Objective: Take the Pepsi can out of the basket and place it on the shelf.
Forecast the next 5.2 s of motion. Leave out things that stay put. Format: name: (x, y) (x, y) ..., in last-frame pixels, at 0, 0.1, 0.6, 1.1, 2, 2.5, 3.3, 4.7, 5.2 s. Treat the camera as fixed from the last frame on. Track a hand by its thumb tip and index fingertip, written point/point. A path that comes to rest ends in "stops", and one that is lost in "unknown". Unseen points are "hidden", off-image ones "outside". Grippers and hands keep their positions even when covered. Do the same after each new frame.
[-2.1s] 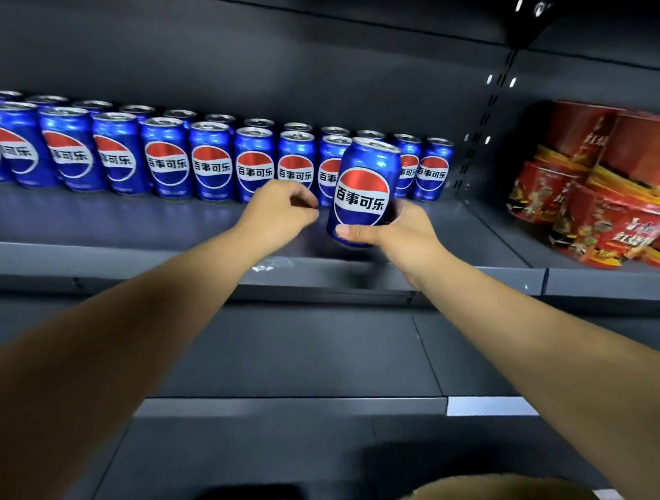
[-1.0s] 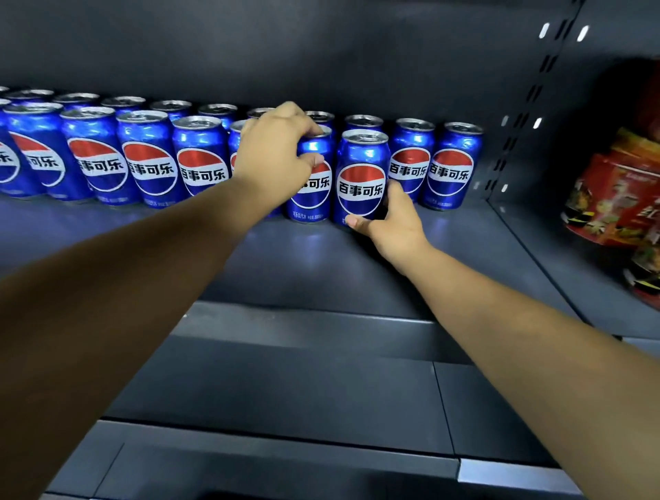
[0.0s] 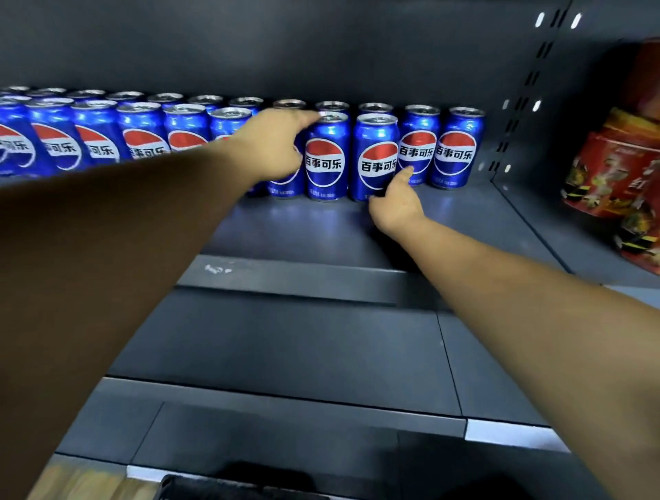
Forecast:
left hand: (294, 145)/(314, 105) (275, 164)/(296, 123) (154, 231)/(175, 188) (9, 371)/(47, 313) outside/(64, 484) outside outside unknown
right hand: (371, 197)/(414, 165) (372, 206)/(413, 169) (299, 269)/(328, 224) (158, 378)/(193, 312) outside/(151, 465) outside outside outside outside

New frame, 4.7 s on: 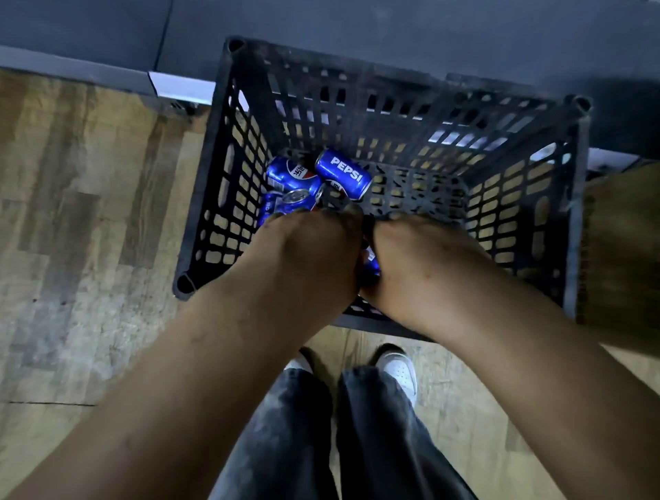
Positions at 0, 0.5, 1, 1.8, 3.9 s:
right hand: (352, 263)/(358, 248) (344, 242)/(345, 226) (359, 235)/(362, 232) (360, 246)/(369, 244) unknown

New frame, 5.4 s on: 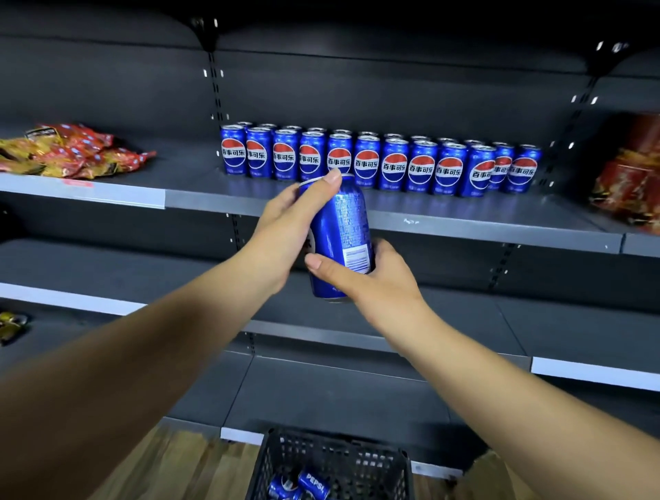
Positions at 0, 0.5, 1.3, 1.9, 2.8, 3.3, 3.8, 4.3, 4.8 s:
blue Pepsi can: (339, 239) (325, 228) (322, 201) (297, 210) (295, 233) (285, 238) (295, 258) (398, 220) (500, 189)
left hand: (341, 177)/(344, 190) (319, 156)/(348, 184) (340, 144)/(341, 162) (337, 159)/(314, 160) (310, 163)/(328, 181) (296, 162)/(300, 180) (267, 170)/(314, 202) (366, 208)/(380, 211) (454, 186)/(466, 189)
right hand: (303, 257)/(336, 247) (313, 287)/(304, 253) (307, 271)/(297, 241) (252, 269)/(283, 245) (284, 294)/(268, 274) (240, 317)/(270, 253) (261, 317)/(278, 277) (374, 261)/(384, 235) (479, 223)/(484, 199)

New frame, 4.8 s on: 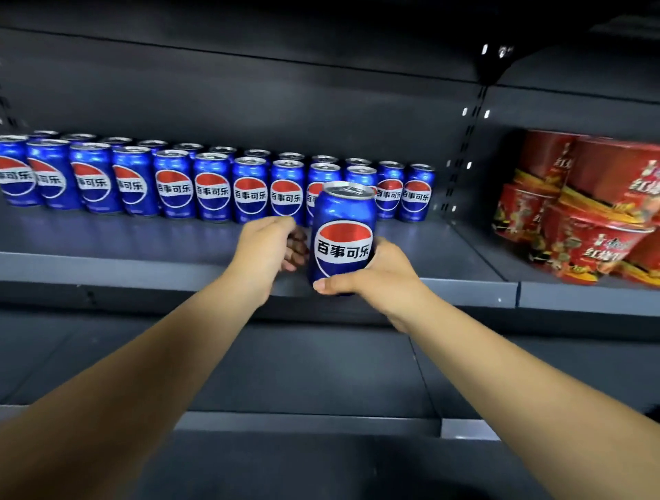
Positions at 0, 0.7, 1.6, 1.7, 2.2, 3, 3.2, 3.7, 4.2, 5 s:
blue Pepsi can: (343, 237) (412, 219) (393, 203) stops
left hand: (292, 229)/(303, 236) (363, 228)/(373, 233) (346, 220)/(355, 226) (344, 219)/(353, 224) (339, 220)/(348, 223) (293, 199)/(322, 212) (292, 198)/(320, 212) (276, 203)/(309, 218) (227, 224)/(245, 240) (80, 368)/(91, 407)
right hand: (313, 290)/(329, 249) (381, 245)/(403, 225) (377, 226)/(409, 210) (377, 227)/(409, 213) (378, 229)/(406, 222) (378, 228)/(407, 220) (377, 227)/(407, 219) (369, 230)/(412, 217) (301, 259)/(345, 243) (102, 413)/(157, 375)

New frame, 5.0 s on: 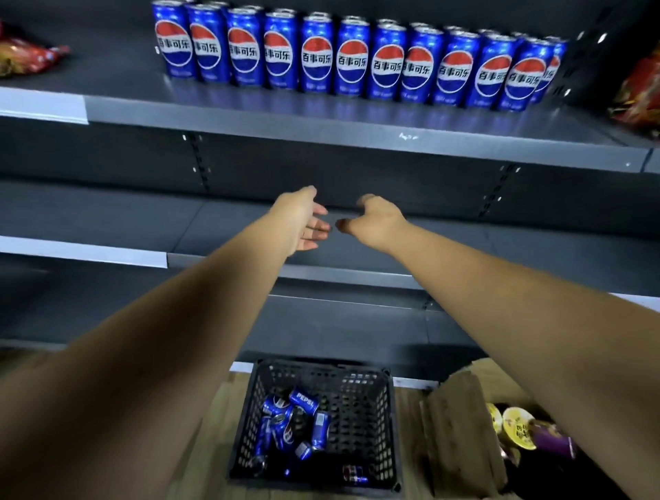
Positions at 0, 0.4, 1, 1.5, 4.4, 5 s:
blue Pepsi can: (320, 430) (320, 430) (320, 430) (320, 430) (333, 427) (338, 415)
left hand: (314, 189)/(328, 215) (285, 269)/(294, 277) (277, 360)/(279, 366) (274, 413)/(275, 422) unknown
right hand: (335, 220)/(353, 205) (319, 280)/(324, 281) (340, 357)/(344, 360) (358, 399)/(355, 404) (326, 418)/(333, 424) unknown

